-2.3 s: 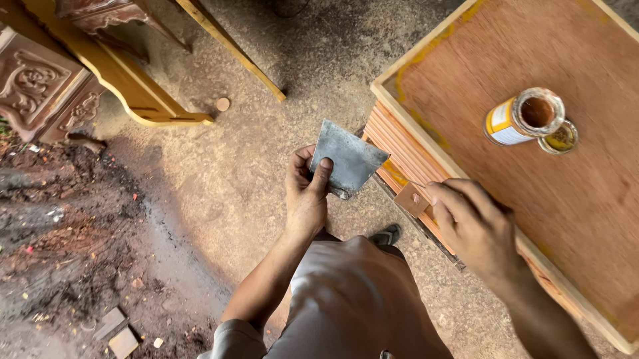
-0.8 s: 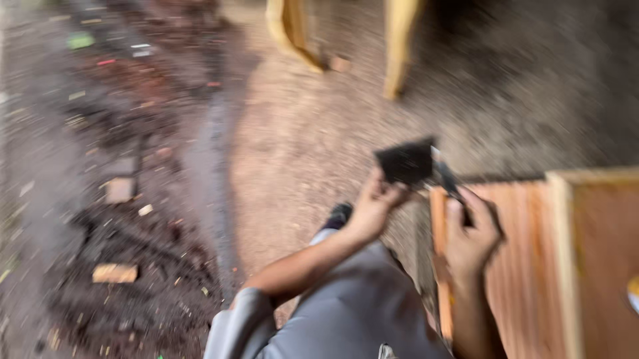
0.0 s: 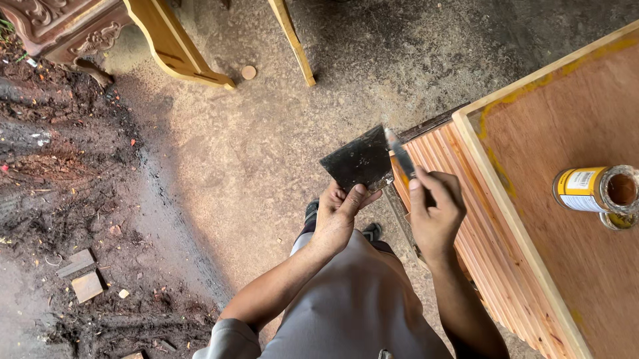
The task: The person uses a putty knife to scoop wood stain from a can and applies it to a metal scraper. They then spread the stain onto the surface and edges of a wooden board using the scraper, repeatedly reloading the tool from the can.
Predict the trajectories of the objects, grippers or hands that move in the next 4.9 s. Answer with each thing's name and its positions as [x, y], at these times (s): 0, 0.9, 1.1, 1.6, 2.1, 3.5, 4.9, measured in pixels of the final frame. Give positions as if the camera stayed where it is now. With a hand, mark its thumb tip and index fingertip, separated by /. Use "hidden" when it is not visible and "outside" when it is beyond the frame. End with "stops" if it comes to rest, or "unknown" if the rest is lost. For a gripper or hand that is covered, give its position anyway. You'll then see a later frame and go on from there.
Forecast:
flat metal scraper: [359, 162] [356, 169] [339, 162] [333, 168] [325, 180] [470, 187] [489, 169]
narrow putty knife: [404, 162] [385, 167] [416, 174] [367, 199] [403, 177] [569, 296] [586, 208]
open can of wood stain with yellow label: [596, 189] [596, 189] [596, 189] [596, 189] [596, 189] [596, 189] [575, 151]
left hand: [362, 187]/[368, 173] [355, 190]/[363, 183] [313, 177]/[328, 152] [311, 183]/[323, 160] [303, 190]/[316, 173] [537, 191]/[552, 142] [539, 175]/[583, 129]
right hand: [404, 185]/[408, 174] [400, 183]/[403, 170] [422, 188]/[427, 175] [390, 205]/[390, 190] [413, 185]/[419, 173] [563, 318]/[572, 313] [580, 250]/[599, 224]

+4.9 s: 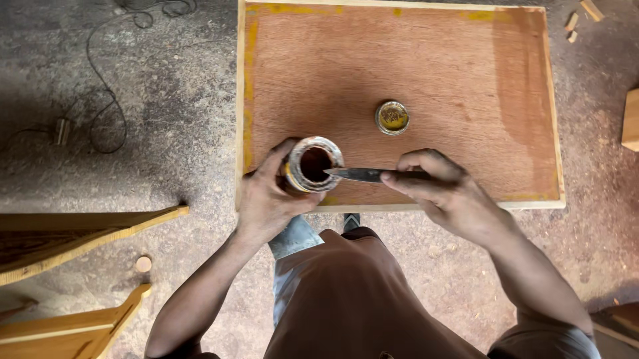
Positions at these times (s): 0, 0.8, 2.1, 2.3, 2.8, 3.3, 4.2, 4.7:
flat metal scraper: [295, 237] [330, 219] [356, 217] [358, 218] [378, 216] [415, 191] [431, 109] [419, 106]
narrow putty knife: [369, 175] [461, 168] [410, 166] [410, 171] [426, 163] [500, 114] [533, 27] [514, 29]
open can of wood stain with yellow label: [313, 166] [363, 160] [386, 165] [388, 166] [407, 163] [442, 119] [474, 27] [455, 29]
left hand: [323, 191]/[300, 140] [362, 186]/[345, 130] [370, 188]/[384, 135] [372, 190]/[386, 136] [389, 186]/[405, 131] [444, 145]/[423, 89] [482, 59]/[457, 4] [467, 56]/[439, 10]
right hand: [404, 195]/[384, 183] [484, 192]/[487, 174] [447, 181]/[431, 168] [441, 185]/[432, 171] [467, 174]/[441, 162] [521, 129]/[518, 110] [544, 51]/[541, 35] [531, 41]/[525, 34]

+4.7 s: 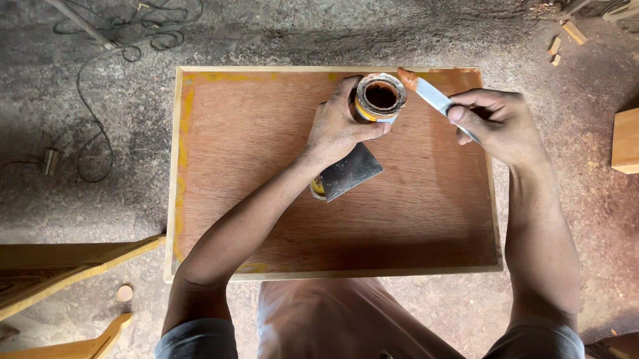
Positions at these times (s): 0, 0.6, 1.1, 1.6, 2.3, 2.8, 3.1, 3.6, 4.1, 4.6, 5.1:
flat metal scraper: [349, 172] [263, 216] [256, 250] [246, 257] [413, 250] [489, 208] [479, 203] [170, 216] [111, 211] [144, 139] [372, 114]
narrow putty knife: [437, 100] [445, 90] [445, 95] [475, 101] [418, 180] [351, 146] [273, 127] [100, 183] [82, 167] [117, 93] [172, 13]
open can of wood stain with yellow label: [377, 101] [277, 142] [276, 175] stops
left hand: [389, 128]/[364, 81] [291, 165]/[263, 128] [289, 210]/[247, 151] [251, 202]/[251, 189] [402, 169]/[419, 172] [356, 146]/[373, 150] [260, 145]/[294, 137] [104, 199]/[113, 182] [80, 165]/[75, 154] [118, 85]/[111, 81] [176, 15]/[173, 12]
right hand: [453, 112]/[449, 104] [452, 105]/[452, 97] [457, 118]/[452, 113] [487, 126]/[477, 107] [409, 268]/[443, 242] [525, 210]/[517, 204] [487, 211]/[502, 200] [176, 224]/[193, 200] [115, 207]/[126, 188] [152, 147]/[168, 134] [367, 132]/[375, 113]

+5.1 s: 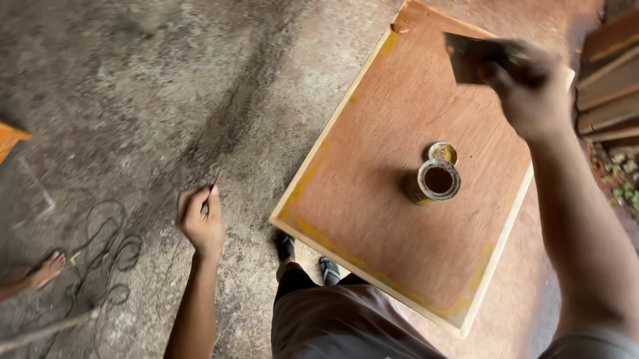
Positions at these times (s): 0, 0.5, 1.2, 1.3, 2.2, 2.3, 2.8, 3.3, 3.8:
flat metal scraper: [479, 60] [417, 13] hidden hidden [364, 96] [366, 79] [375, 79] [545, 198] [581, 308]
narrow putty knife: [211, 193] [190, 216] [206, 198] [206, 201] [214, 197] [216, 198] [221, 174] [413, 181] [522, 132]
open can of wood stain with yellow label: [433, 182] [433, 182] [433, 182] [433, 182] [433, 182] [433, 182] [433, 182] [433, 182] [517, 144]
left hand: [214, 192]/[211, 191] [194, 212]/[192, 212] [209, 197]/[209, 197] [207, 200]/[208, 200] [219, 193]/[219, 194] [219, 195]/[219, 195] [229, 173]/[224, 177] [408, 210]/[438, 147] [510, 168]/[522, 117]
right hand: [489, 72]/[485, 55] [426, 19]/[411, 11] unknown

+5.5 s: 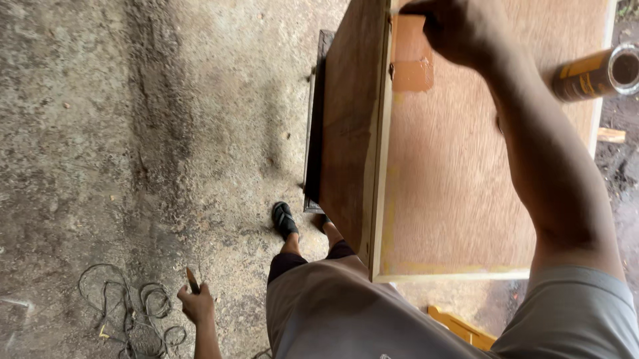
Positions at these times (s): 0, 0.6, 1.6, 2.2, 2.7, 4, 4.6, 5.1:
flat metal scraper: [409, 10] [411, 175] [412, 102] [399, 253] [392, 297] hidden hidden [429, 291]
narrow putty knife: [194, 284] [203, 248] [202, 266] [203, 249] [204, 248] [212, 283] [209, 318] [225, 274]
left hand: [204, 278]/[182, 283] [215, 248]/[191, 246] [213, 265]/[193, 265] [211, 250]/[196, 245] [212, 253]/[196, 246] [222, 282]/[203, 281] [219, 310]/[199, 315] [234, 274]/[214, 273]
right hand: [430, 23]/[402, 26] [419, 189]/[395, 181] [434, 113]/[409, 116] [401, 268]/[382, 253] [390, 317]/[373, 296] unknown

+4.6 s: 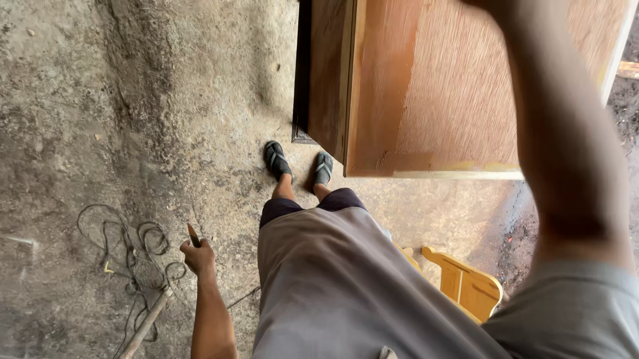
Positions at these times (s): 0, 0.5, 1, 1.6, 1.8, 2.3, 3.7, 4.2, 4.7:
flat metal scraper: hidden [413, 182] [451, 146] [564, 29] [492, 110] [312, 103] [336, 66] [331, 75] outside
narrow putty knife: [194, 237] [206, 194] [214, 227] [179, 186] [114, 126] outside outside outside outside
left hand: [203, 230]/[184, 235] [216, 194]/[195, 193] [223, 221]/[199, 225] [187, 177]/[185, 182] [127, 118]/[124, 119] outside outside outside outside

